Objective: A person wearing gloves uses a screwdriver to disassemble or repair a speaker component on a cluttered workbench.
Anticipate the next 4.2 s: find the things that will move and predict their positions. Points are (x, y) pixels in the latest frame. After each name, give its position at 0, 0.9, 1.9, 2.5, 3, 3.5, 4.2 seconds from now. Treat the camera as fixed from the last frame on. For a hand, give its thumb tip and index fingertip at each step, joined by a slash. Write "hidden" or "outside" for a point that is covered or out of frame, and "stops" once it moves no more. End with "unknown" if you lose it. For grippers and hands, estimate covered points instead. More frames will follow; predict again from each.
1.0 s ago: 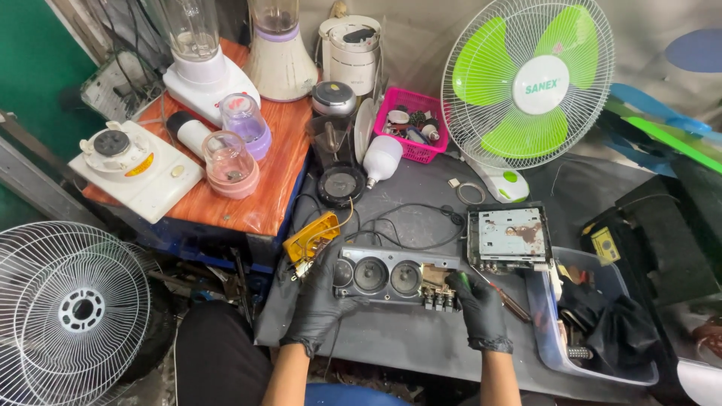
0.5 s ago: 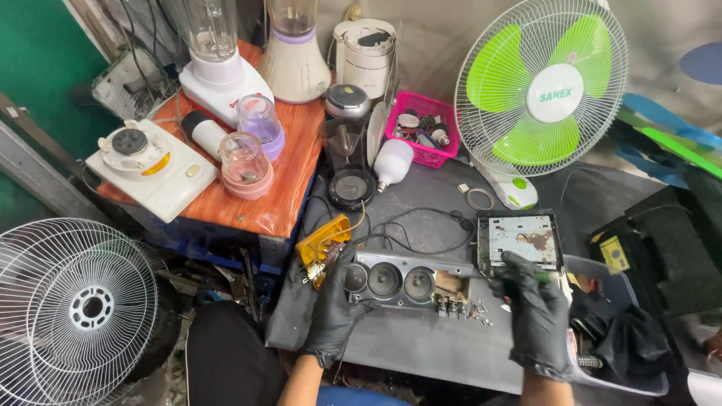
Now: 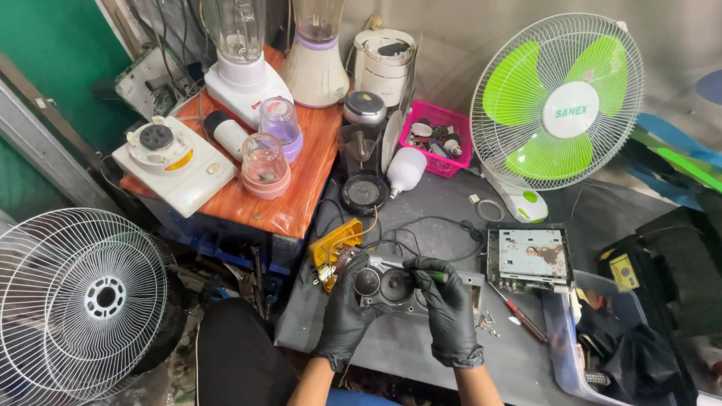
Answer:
green-handled screwdriver: (415, 271) (402, 282) (395, 263) (393, 265) (408, 258) (404, 263) (390, 289)
left hand: (393, 302)/(366, 257) (390, 300)/(366, 261) (389, 299)/(366, 262) (364, 296)/(367, 265) (378, 297)/(364, 262) (388, 300)/(365, 264) (381, 296)/(365, 267)
right hand: (420, 274)/(415, 266) (401, 284)/(395, 277) (388, 267)/(382, 262) (387, 269)/(381, 261) (405, 259)/(404, 253) (403, 265)/(400, 259) (384, 284)/(376, 276)

